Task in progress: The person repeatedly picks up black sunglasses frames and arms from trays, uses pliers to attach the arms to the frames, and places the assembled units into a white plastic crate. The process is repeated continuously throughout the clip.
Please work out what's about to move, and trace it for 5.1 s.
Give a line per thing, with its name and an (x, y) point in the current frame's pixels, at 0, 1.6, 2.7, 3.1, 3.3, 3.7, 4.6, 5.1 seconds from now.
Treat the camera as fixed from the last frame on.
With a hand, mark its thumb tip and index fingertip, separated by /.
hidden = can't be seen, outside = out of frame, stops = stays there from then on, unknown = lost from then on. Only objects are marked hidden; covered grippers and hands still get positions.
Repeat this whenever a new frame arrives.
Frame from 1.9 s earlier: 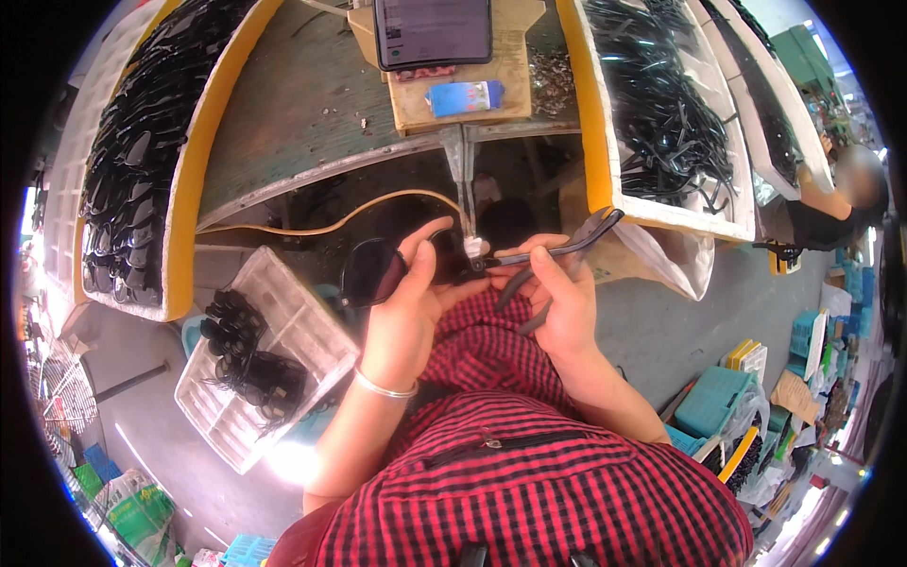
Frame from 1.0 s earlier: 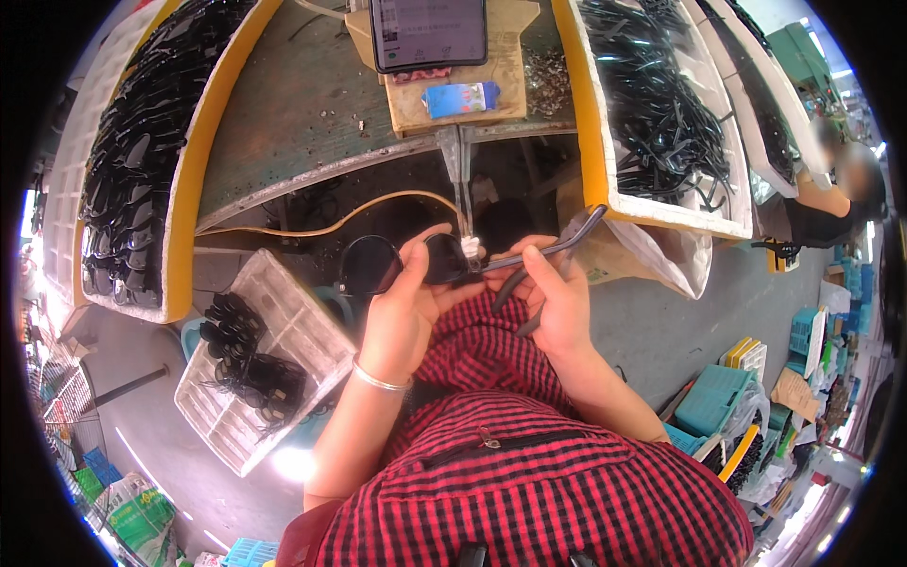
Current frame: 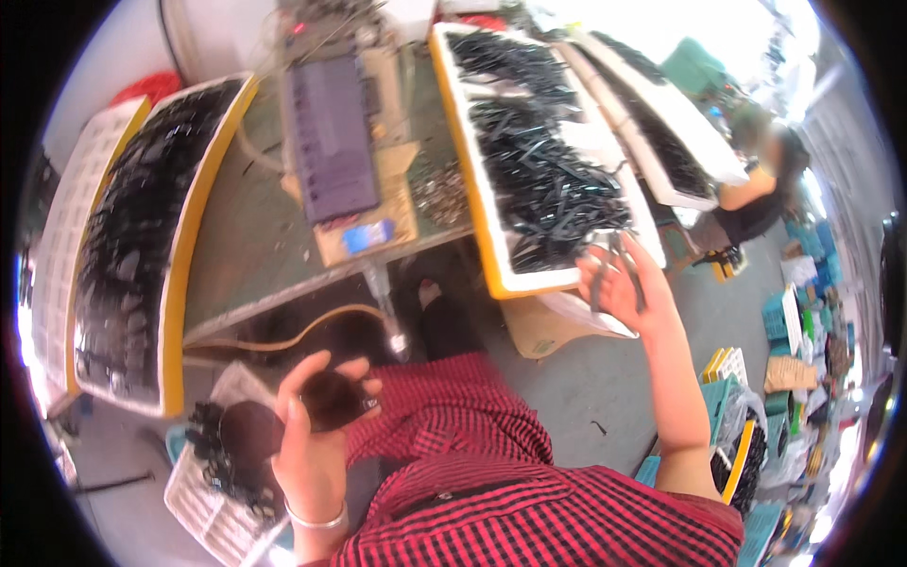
metal pliers: (615, 258) (508, 242) (481, 409) (476, 405) (478, 424) (478, 377) (474, 332) (490, 324)
black sunglasses frame: (295, 415) (248, 245) (261, 250) stops
black sunglasses frame: hidden hidden (258, 499) (257, 515) (213, 518) (315, 474) (368, 376) (360, 357)
black sunglasses arm: hidden hidden hidden hidden (251, 521) (399, 415) (463, 330) (474, 323)
left hand: (290, 398)/(326, 355) (267, 272)/(240, 248) (247, 483)/(251, 496) (236, 516)/(245, 512) (187, 511)/(201, 507) (276, 485)/(303, 443) (381, 359)/(391, 342) (369, 340)/(386, 325)
right hand: (623, 242)/(596, 254) (504, 258)/(507, 218) (479, 432)/(464, 408) (475, 418)/(463, 404) (473, 437)/(457, 419) (431, 421)/(418, 378) (444, 344)/(443, 339) (455, 332)/(450, 328)

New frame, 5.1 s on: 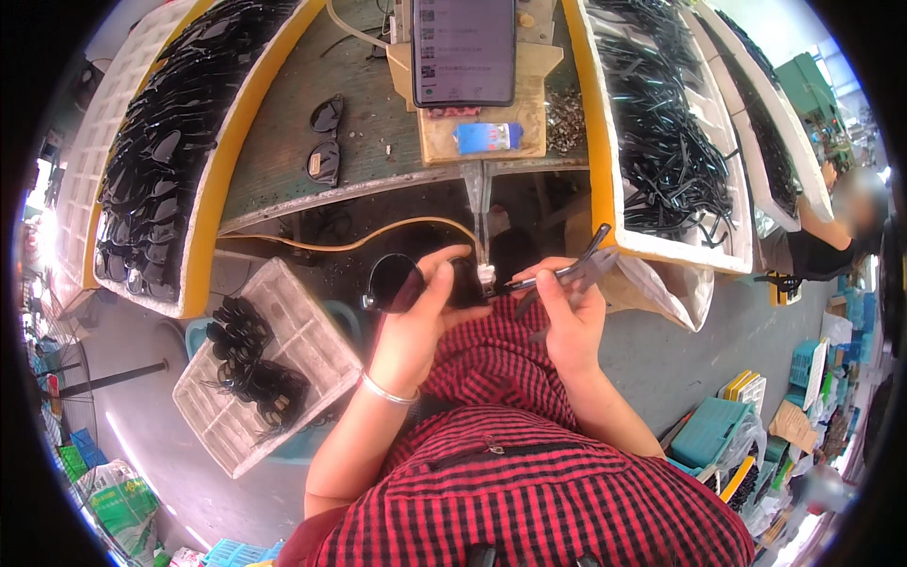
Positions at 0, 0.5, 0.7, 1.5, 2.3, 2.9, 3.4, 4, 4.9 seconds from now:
metal pliers: (584, 275) (588, 276) (589, 275) (587, 276) (560, 312) (720, 211) (551, 362) (569, 360) (632, 283)
black sunglasses frame: (427, 282) (427, 285) (427, 286) (424, 285) (412, 325) (370, 339) (378, 359) (396, 358) (309, 135)
black sunglasses arm: (567, 269) (569, 271) (569, 270) (570, 270) (541, 307) (700, 195) hidden hidden hidden
left hand: (443, 264)/(464, 249) (442, 265)/(464, 247) (441, 265)/(464, 247) (439, 264)/(462, 248) (423, 302)/(459, 290) (372, 316)/(402, 267) (413, 331)/(454, 273) (407, 341)/(468, 312) (330, 133)/(314, 150)
right hand: (543, 275)/(537, 269) (546, 276)/(539, 268) (548, 275)/(540, 266) (550, 273)/(541, 266) (548, 301)/(536, 299) (717, 195)/(694, 191) (570, 364)/(561, 321) (557, 390)/(544, 357) (606, 310)/(601, 271)

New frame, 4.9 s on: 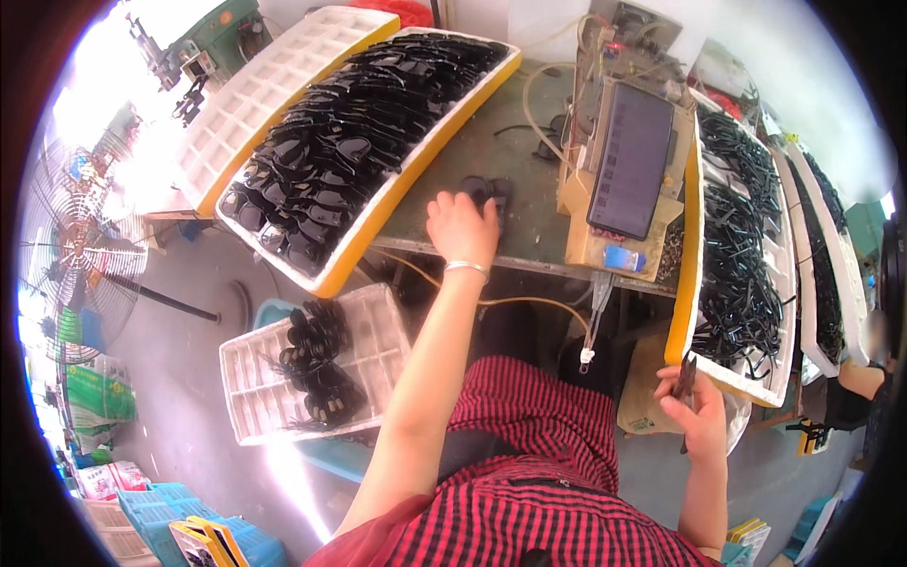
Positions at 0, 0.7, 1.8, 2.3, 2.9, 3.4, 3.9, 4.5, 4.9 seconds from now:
metal pliers: (686, 386) (596, 443) (595, 403) (615, 403) (635, 372) stops
black sunglasses frame: hidden hidden (437, 420) (521, 391) (532, 359) stops
black sunglasses arm: hidden hidden (532, 355) (623, 390) (635, 363) stops
left hand: (489, 203)/(471, 211) (376, 389)/(372, 383) (386, 393)/(394, 381) (549, 403)/(555, 376) (555, 351)/(564, 334) stops
right hand: (662, 402)/(666, 373) (594, 461)/(574, 442) (571, 436)/(554, 414) (591, 397)/(588, 394) (606, 366)/(602, 359) stops

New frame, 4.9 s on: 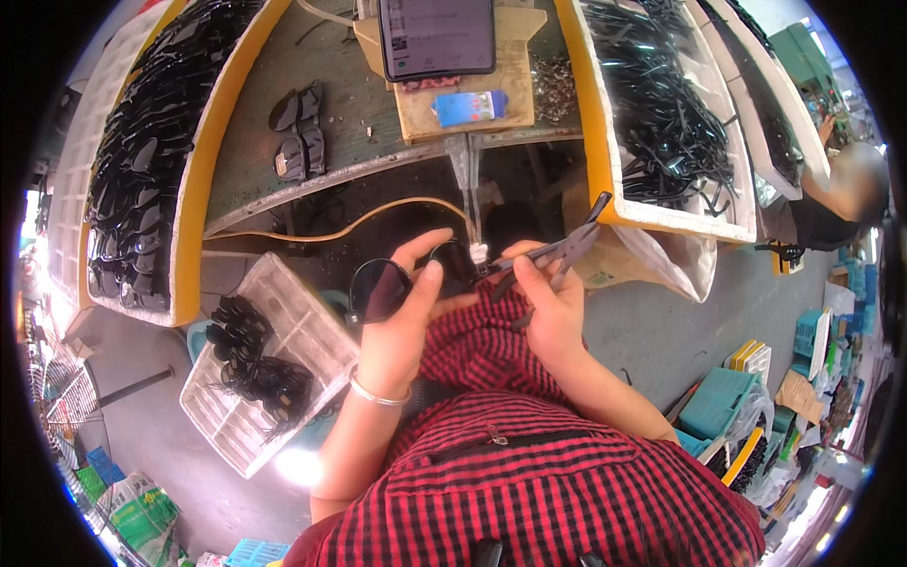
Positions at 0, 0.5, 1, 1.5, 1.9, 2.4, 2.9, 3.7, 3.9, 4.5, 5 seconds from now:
metal pliers: (567, 252) (564, 308) (698, 223) (570, 340) (540, 346) (629, 194) (638, 76) (572, 322) (567, 322) (545, 347) (574, 297)
black sunglasses frame: (415, 281) (408, 334) (327, 327) (350, 353) (350, 359) (295, 321) (259, 148) (272, 147) stops
black sunglasses frame: hidden hidden hidden hidden hidden hidden hidden hidden (273, 390) (240, 395) (443, 297)
black sunglasses arm: (560, 242) (551, 302) (683, 210) hidden hidden hidden hidden hidden hidden hidden hidden
black sunglasses arm: hidden hidden hidden hidden hidden hidden hidden hidden hidden (292, 360) (571, 287)
left hand: (435, 264)/(446, 237) (421, 319)/(439, 289) (321, 314)/(347, 266) (368, 311)/(421, 293) (364, 321)/(425, 296) (313, 275)/(341, 263) (272, 169)/(241, 138) (273, 376)/(269, 376) (272, 375)/(269, 385) (204, 398)/(224, 388) (455, 344)/(446, 281)
right hand: (521, 261)/(510, 250) (519, 319)/(514, 307) (685, 207)/(671, 198) (574, 350)/(567, 295) (572, 343)/(545, 309) (626, 231)/(627, 181) (633, 108)/(632, 65) (588, 317)/(550, 324) (582, 328)/(542, 329) (522, 378)/(496, 356) (532, 303)/(526, 306)

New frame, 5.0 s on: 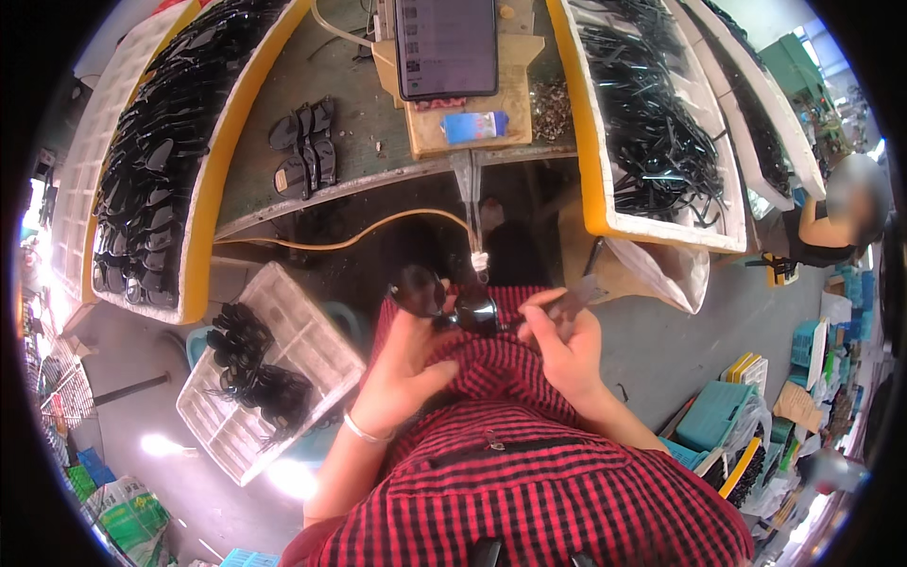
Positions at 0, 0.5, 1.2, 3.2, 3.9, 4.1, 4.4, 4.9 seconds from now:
metal pliers: (570, 303) (561, 259) (572, 268) (561, 298) (678, 191) (583, 301) (562, 298) (568, 305)
black sunglasses frame: (446, 302) (422, 281) (423, 281) (406, 319) (381, 305) (394, 295) (401, 296) (407, 283)
black sunglasses arm: (567, 293) (549, 258) (559, 263) (543, 292) (641, 189) hidden hidden hidden
left hand: (457, 347)/(450, 287) (437, 273)/(442, 248) (438, 273)/(444, 246) (422, 306)/(428, 278) (394, 293)/(408, 248) (411, 281)/(428, 235) (430, 282)/(442, 234) (433, 283)/(448, 234)
right hand: (530, 309)/(524, 313) (515, 269)/(509, 263) (521, 272)/(514, 265) (518, 300)/(505, 293) (666, 195)/(640, 185) (591, 312)/(588, 254) (587, 305)/(582, 252) (557, 337)/(553, 294)

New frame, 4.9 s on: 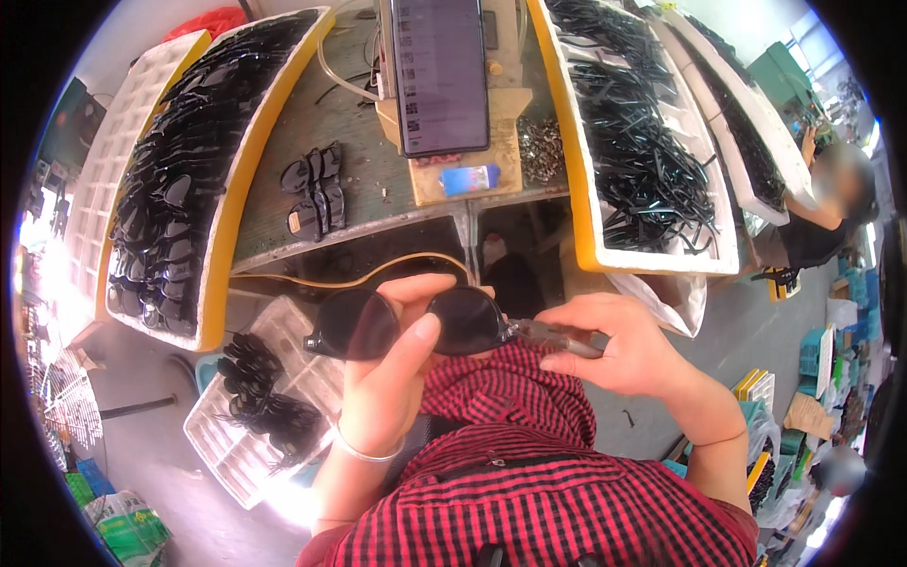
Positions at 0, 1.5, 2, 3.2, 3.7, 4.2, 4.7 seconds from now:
metal pliers: (557, 339) (580, 351) (538, 385) (559, 352) (564, 298) stops
black sunglasses frame: (411, 323) (283, 205) stops
black sunglasses frame: hidden hidden (293, 416) (435, 377) (430, 322) stops
black sunglasses arm: hidden hidden hidden (552, 340) (549, 296) stops
left hand: (433, 324)/(446, 281) (330, 287)/(308, 272) (289, 390)/(294, 400) (476, 403)/(458, 335) (444, 301)/(462, 286) stops
right hand: (548, 369)/(544, 330) (565, 376)/(560, 340) (534, 412)/(521, 397) (525, 348)/(524, 351) (523, 303)/(521, 298) stops

